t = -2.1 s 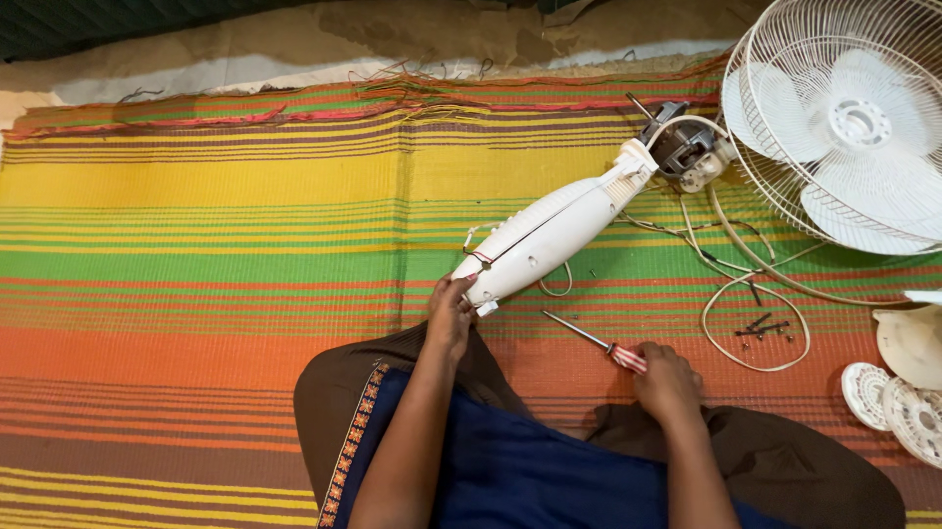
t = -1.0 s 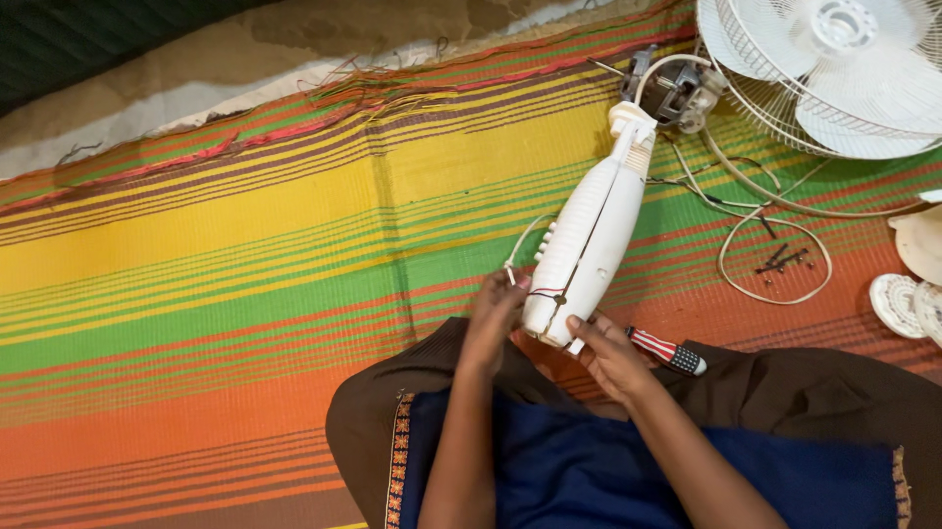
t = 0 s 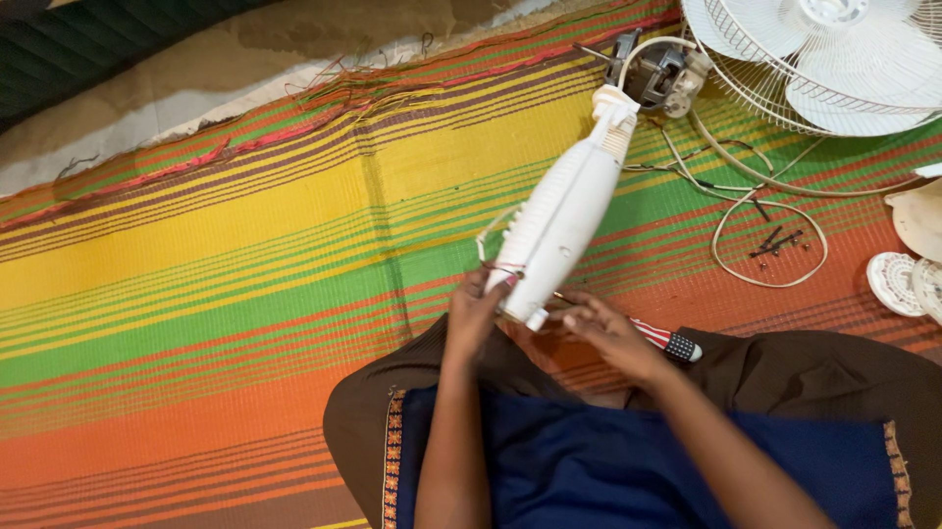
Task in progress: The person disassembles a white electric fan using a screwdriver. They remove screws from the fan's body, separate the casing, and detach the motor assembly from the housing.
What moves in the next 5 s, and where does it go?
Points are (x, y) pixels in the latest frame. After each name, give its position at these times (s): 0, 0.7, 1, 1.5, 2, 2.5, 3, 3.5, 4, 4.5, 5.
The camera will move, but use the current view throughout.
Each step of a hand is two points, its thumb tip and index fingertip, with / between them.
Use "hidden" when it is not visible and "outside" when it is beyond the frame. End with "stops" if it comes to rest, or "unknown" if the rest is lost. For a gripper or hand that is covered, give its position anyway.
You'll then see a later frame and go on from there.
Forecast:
white fan body housing with motor: (562, 216) (538, 204) (540, 204) (540, 204) (539, 205) (538, 205) (535, 203) (537, 206) stops
screwdriver with stars-and-stripes handle: (645, 332) (635, 346) (618, 356) (602, 356) (568, 352) (554, 348) (560, 342) (557, 347) (568, 352) (562, 355) (571, 355)
left hand: (512, 278)/(506, 258) (459, 262)/(463, 261) (462, 262)/(469, 265) (461, 263)/(466, 267) (461, 263)/(467, 265) (463, 264)/(468, 269) (460, 265)/(470, 268) (459, 265)/(471, 268) (469, 267)/(468, 265) stops
right hand: (569, 320)/(563, 295) (654, 370)/(653, 341) (640, 385)/(644, 347) (621, 382)/(622, 353) (581, 380)/(581, 348) (567, 381)/(567, 356) (574, 359)/(586, 338) (578, 377)/(571, 352) (599, 353)/(582, 348) (581, 376)/(578, 354) (584, 382)/(593, 348)

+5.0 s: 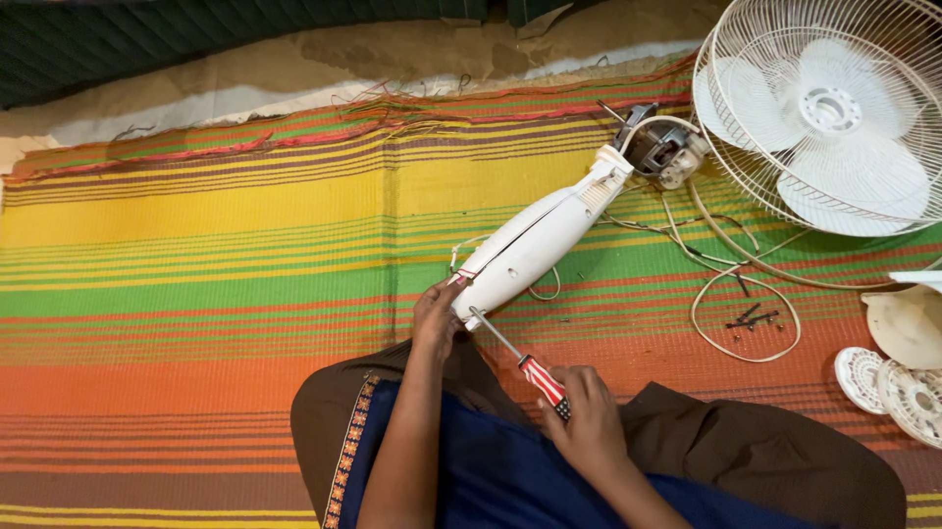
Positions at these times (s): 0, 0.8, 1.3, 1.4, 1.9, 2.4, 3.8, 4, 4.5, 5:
screwdriver with stars-and-stripes handle: (534, 373) (530, 373) (526, 374) (525, 374) (528, 375) (531, 369) (631, 355) (632, 356) (633, 350) (631, 347)
left hand: (460, 279)/(460, 278) (456, 285)/(458, 277) (453, 283)/(457, 278) (452, 282)/(458, 277) (452, 282)/(457, 278) (448, 276)/(458, 276) (483, 315)/(463, 303) (489, 324)/(464, 309) (494, 332)/(468, 316) (496, 331)/(471, 316)
right hand: (542, 402)/(556, 371) (544, 395)/(553, 375) (538, 409)/(551, 375) (535, 408)/(549, 376) (543, 398)/(548, 377) (548, 398)/(556, 368) (645, 377)/(654, 358) (644, 375)/(652, 357) stops

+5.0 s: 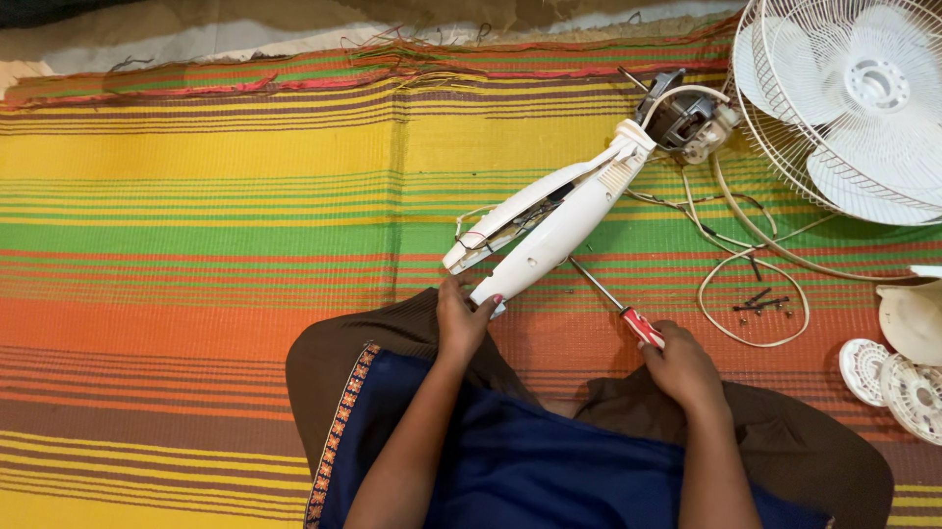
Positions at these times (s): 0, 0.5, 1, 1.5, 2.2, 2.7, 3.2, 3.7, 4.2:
white fan body housing with motor: (548, 220) (547, 219) (561, 226) (588, 241) (606, 258) stops
screwdriver with stars-and-stripes handle: (637, 323) (638, 322) (631, 329) (646, 321) (646, 321) (646, 321) (646, 321) (643, 314) (713, 232)
left hand: (498, 297)/(473, 281) (494, 295)/(477, 288) (510, 282)/(514, 295) (572, 360)/(576, 329) (568, 324)/(554, 268) (572, 307)/(554, 248) (578, 317)/(574, 283) (602, 337)/(597, 295) (604, 357)/(607, 315)
right hand: (642, 344)/(653, 329) (644, 343)/(655, 329) (635, 351)/(650, 331) (569, 314)/(598, 295) (608, 335)/(613, 305) (630, 335)/(616, 311) (615, 323)/(612, 315) (655, 359)/(671, 337) (752, 304)/(793, 281)

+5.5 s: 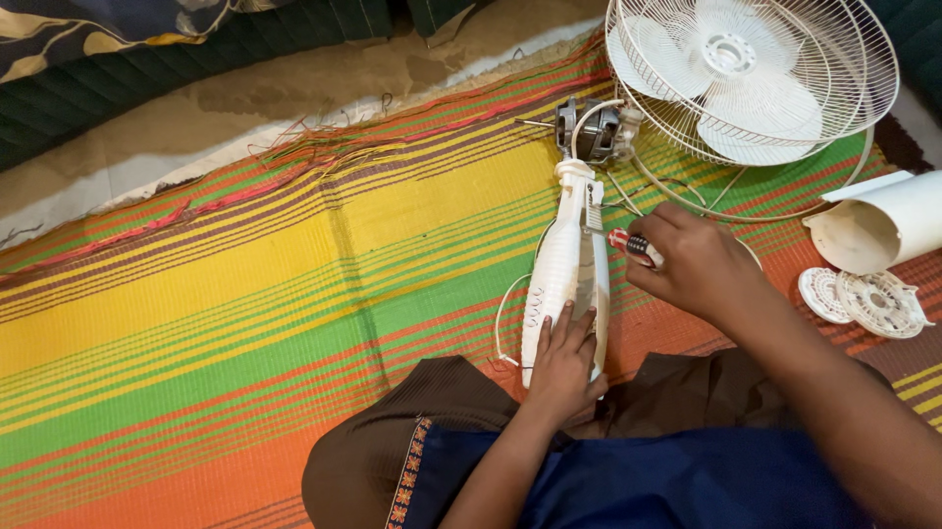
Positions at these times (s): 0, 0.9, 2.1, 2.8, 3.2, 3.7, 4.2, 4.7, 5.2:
white fan body housing with motor: (568, 273) (566, 270) (491, 247) stops
screwdriver with stars-and-stripes handle: (624, 241) (624, 242) (701, 313) stops
left hand: (600, 378)/(593, 338) (597, 376)/(591, 339) (475, 319)/(468, 297) (572, 341)/(578, 323) (568, 290)/(575, 272) (573, 283)/(578, 267) (613, 292)/(611, 275) (607, 290)/(604, 285) (581, 306)/(578, 278)
right hand: (631, 263)/(637, 232) (630, 260)/(636, 230) (623, 375)/(617, 355) (600, 367)/(595, 351) (611, 357)/(597, 349) (639, 249)/(637, 241) (638, 257)/(641, 254) (633, 295)/(619, 304) (704, 294)/(703, 290)

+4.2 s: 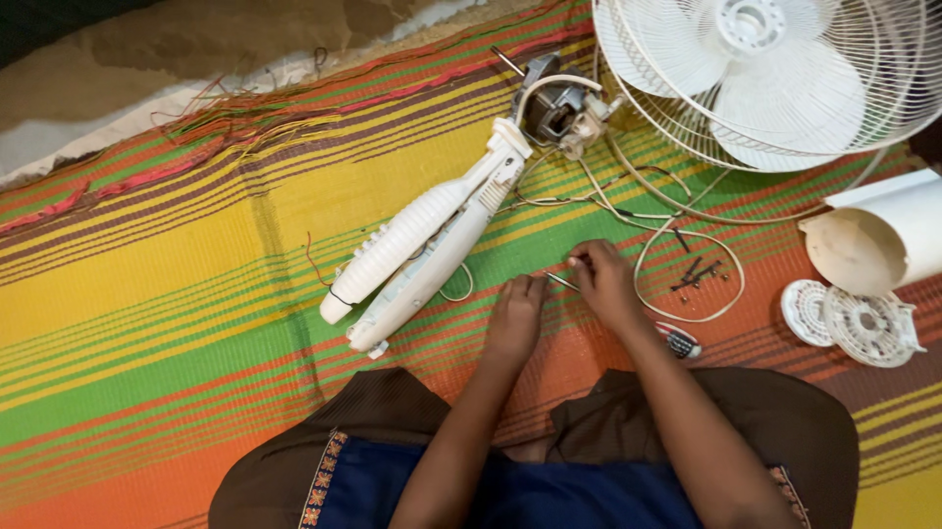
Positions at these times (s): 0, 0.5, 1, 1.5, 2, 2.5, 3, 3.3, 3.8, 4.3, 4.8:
white fan body housing with motor: (422, 247) (422, 247) (422, 247) (416, 248) (425, 262) (436, 276) (462, 278) stops
screwdriver with stars-and-stripes handle: (662, 332) (662, 332) (662, 332) (662, 332) (608, 330) (486, 322) (491, 299) (496, 297) (509, 293) (457, 337) (392, 338)
left hand: (542, 298)/(542, 280) (538, 294)/(535, 288) (491, 323)/(487, 294) (399, 333)/(379, 307) (422, 350)/(405, 336) (377, 327)/(315, 359) (441, 364)/(406, 347) (449, 368)/(408, 354) stops
right hand: (574, 260)/(578, 257) (570, 297)/(556, 306) (648, 298)/(649, 293) (680, 292)/(678, 282) (616, 332)/(620, 309) (475, 317)/(486, 320) (485, 311)/(488, 304) (492, 315)/(493, 300) (538, 334)/(545, 283) (523, 354)/(556, 304) (461, 358)/(474, 313)

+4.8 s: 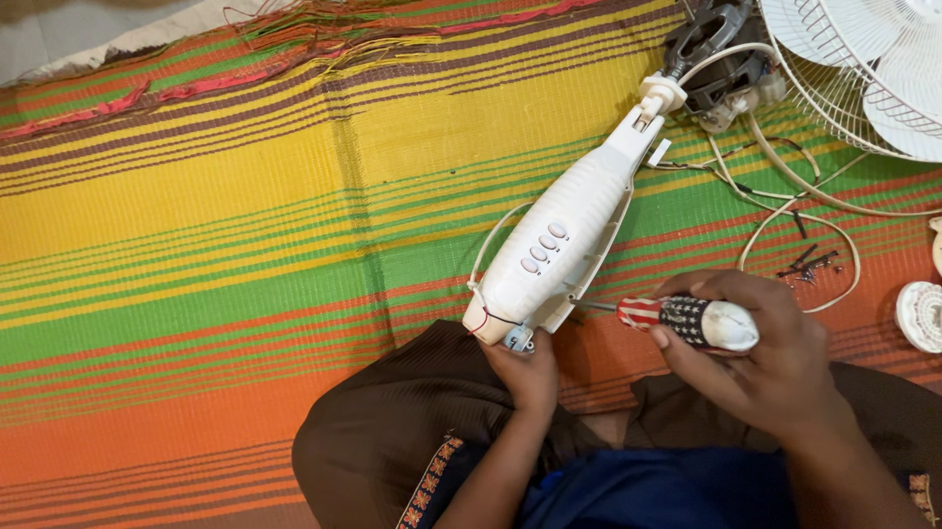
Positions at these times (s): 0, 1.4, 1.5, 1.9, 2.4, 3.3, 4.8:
white fan body housing with motor: (565, 235) (532, 204) (531, 204) (532, 216) (524, 199) (524, 190) (525, 188)
screwdriver with stars-and-stripes handle: (648, 313) (658, 305) (697, 308) (659, 340) (633, 363) (554, 331) (613, 328)
left hand: (540, 328)/(491, 308) (499, 284)/(449, 276) (498, 284)/(438, 285) (527, 284)/(521, 257) (488, 255)/(480, 232) (481, 247)/(475, 226) (494, 247)/(472, 222)
right hand: (660, 333)/(708, 287) (660, 317)/(713, 279) (722, 312)/(777, 292) (669, 357)/(683, 339) (632, 378)/(634, 341) (561, 331)/(546, 312) (604, 332)/(610, 304)

